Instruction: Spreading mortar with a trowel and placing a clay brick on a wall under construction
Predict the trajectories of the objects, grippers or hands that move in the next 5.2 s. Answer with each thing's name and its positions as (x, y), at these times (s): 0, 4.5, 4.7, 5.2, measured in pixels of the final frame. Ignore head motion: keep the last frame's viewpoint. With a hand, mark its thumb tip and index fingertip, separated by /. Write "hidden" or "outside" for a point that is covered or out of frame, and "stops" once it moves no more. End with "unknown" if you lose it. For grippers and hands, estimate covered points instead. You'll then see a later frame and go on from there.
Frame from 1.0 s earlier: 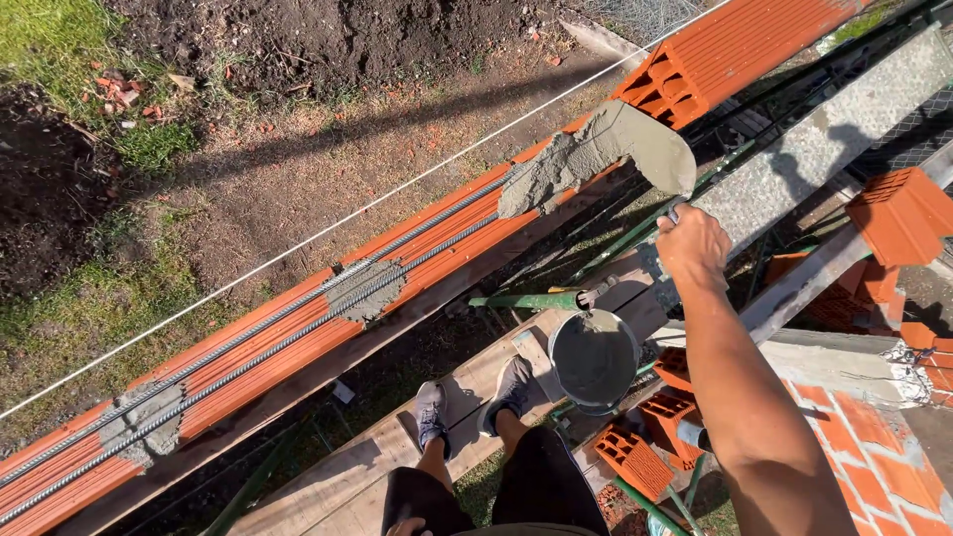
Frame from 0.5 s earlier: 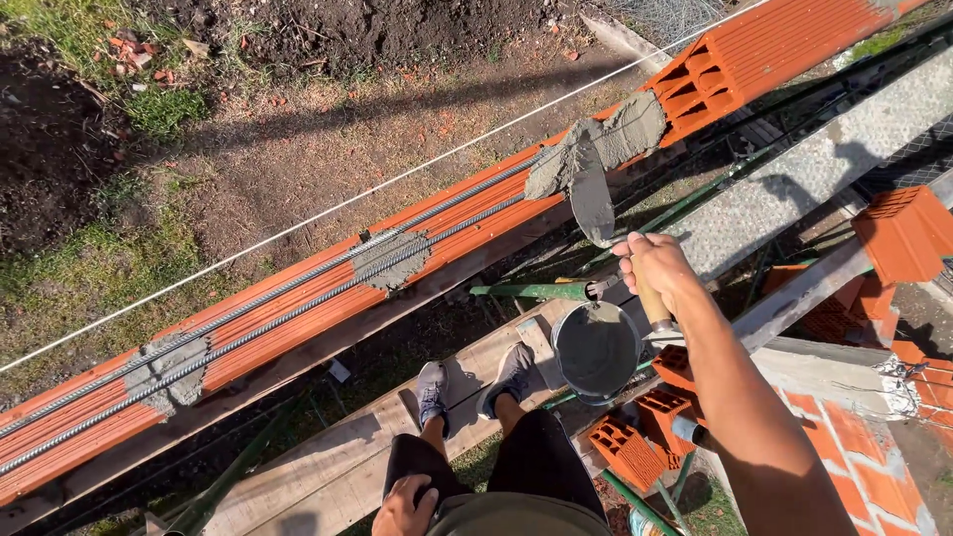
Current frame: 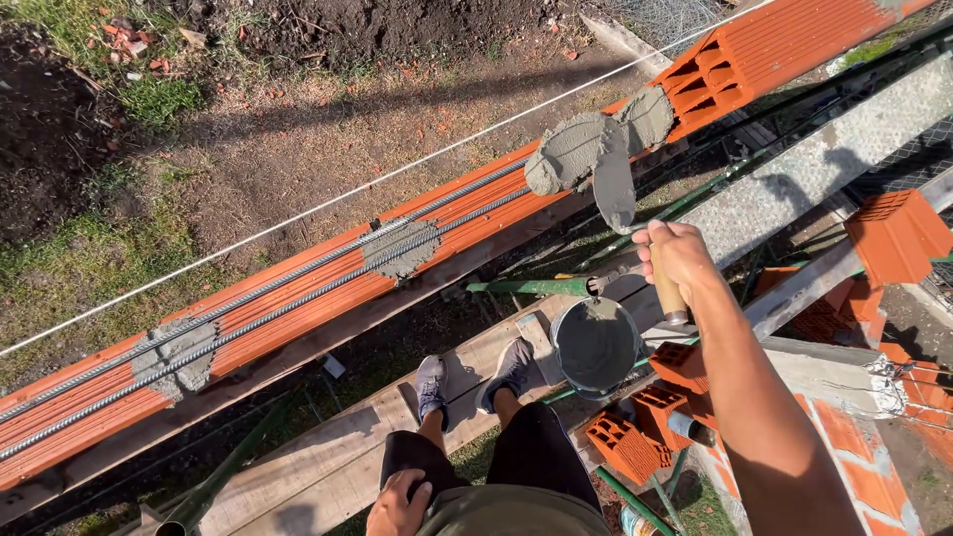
steel trowel with wooden handle: (622, 208) (531, 189) (589, 203) (580, 215)
right hand: (651, 221)/(634, 242) (544, 221)/(527, 244) (605, 235)/(597, 255) (609, 220)/(600, 245)

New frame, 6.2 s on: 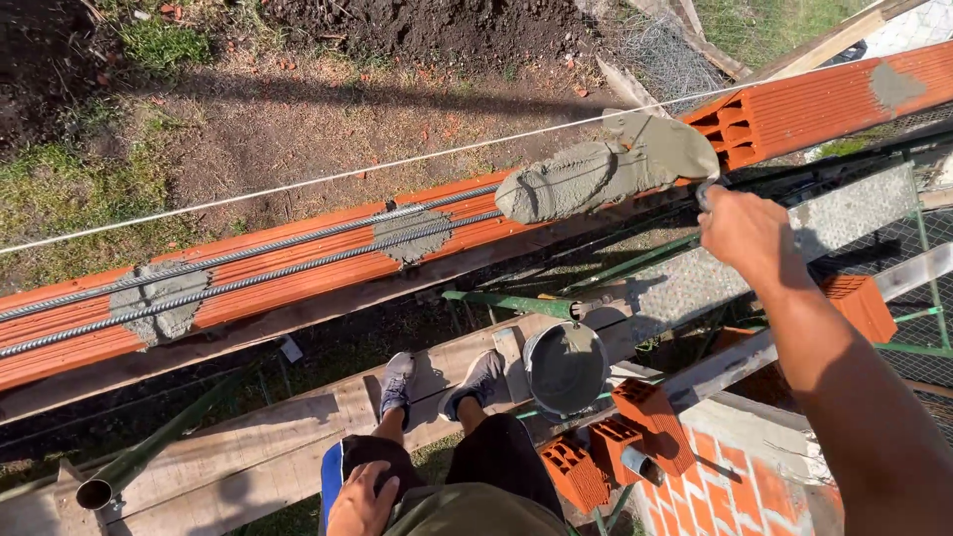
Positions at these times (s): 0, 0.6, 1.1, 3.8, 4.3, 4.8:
steel trowel with wooden handle: (677, 156) (621, 161) (603, 188) (612, 232) (639, 286) (671, 206)
right hand: (705, 216)/(711, 214) (686, 194)/(661, 187) (662, 235)/(647, 213) (619, 264)/(602, 279) (629, 334)/(622, 319) (660, 268)/(670, 266)

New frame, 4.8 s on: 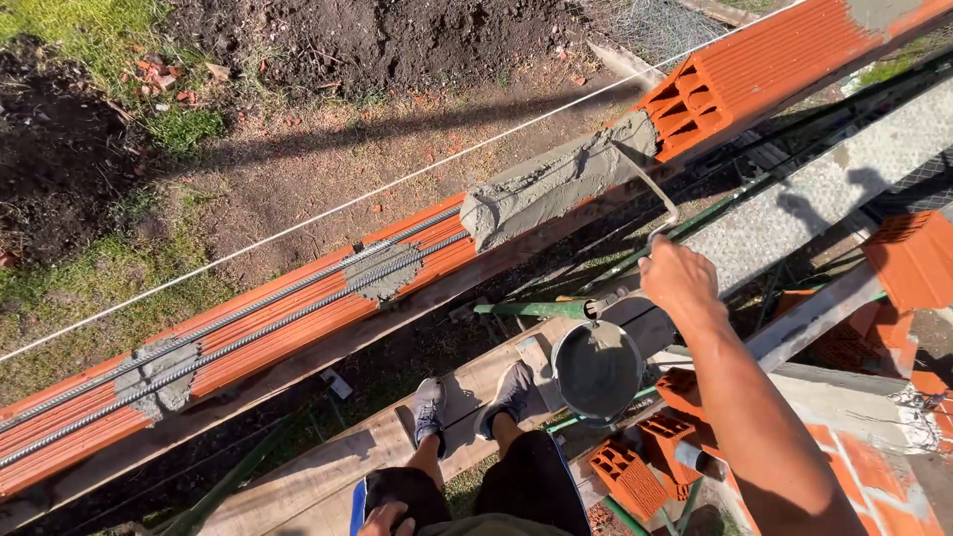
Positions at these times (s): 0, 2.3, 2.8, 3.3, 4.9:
steel trowel with wooden handle: (652, 191) (570, 343) (574, 381) stops
mortar bucket: (597, 369) (597, 369) (597, 369) (597, 369) (633, 357)
right hand: (642, 262)/(656, 257) (607, 385)/(600, 393) (571, 411)/(566, 417) (590, 481)/(586, 479) (668, 363)/(656, 370)

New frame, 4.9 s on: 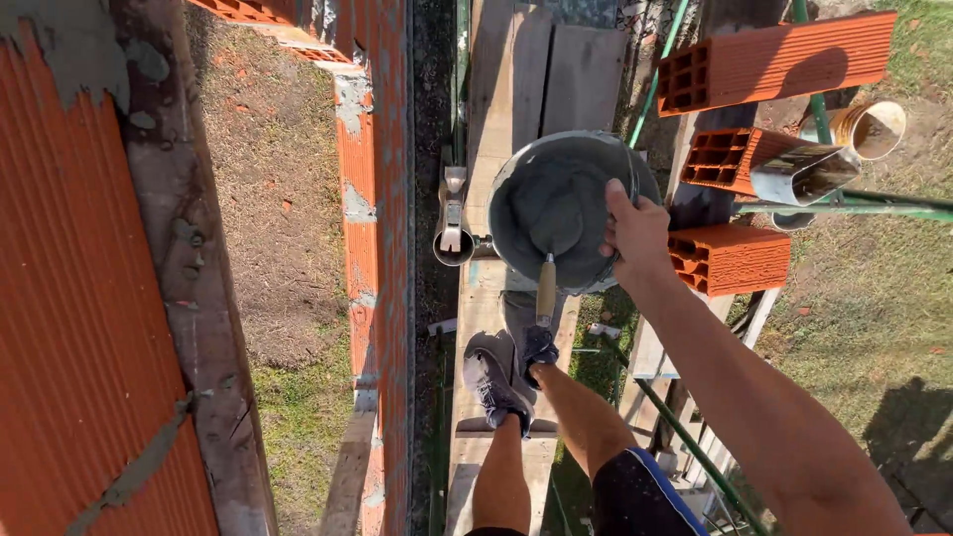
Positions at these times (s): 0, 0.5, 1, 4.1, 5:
mortar bucket: (569, 211) (571, 80) (597, 27) stops
hollow orange clay brick: (777, 63) (777, 63) (777, 63) (779, 79) outside
right hand: (618, 184)/(612, 210) (639, 16)/(617, 57) (712, 170)/(713, 164) outside unknown

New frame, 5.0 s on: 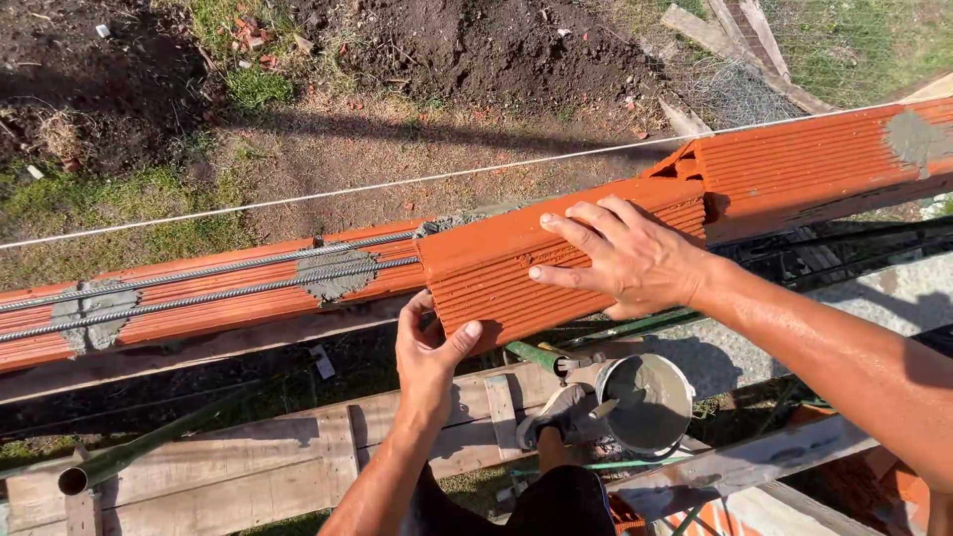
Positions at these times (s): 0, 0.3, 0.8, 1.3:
hollow orange clay brick: (563, 265) (574, 248) (577, 225) (577, 220)
left hand: (485, 326)/(444, 300) (489, 279)/(462, 273) (484, 243)/(459, 251) (480, 241)/(455, 246)
right hand: (609, 300)/(530, 277) (616, 287)/(538, 240) (614, 272)/(542, 212) (613, 267)/(541, 209)

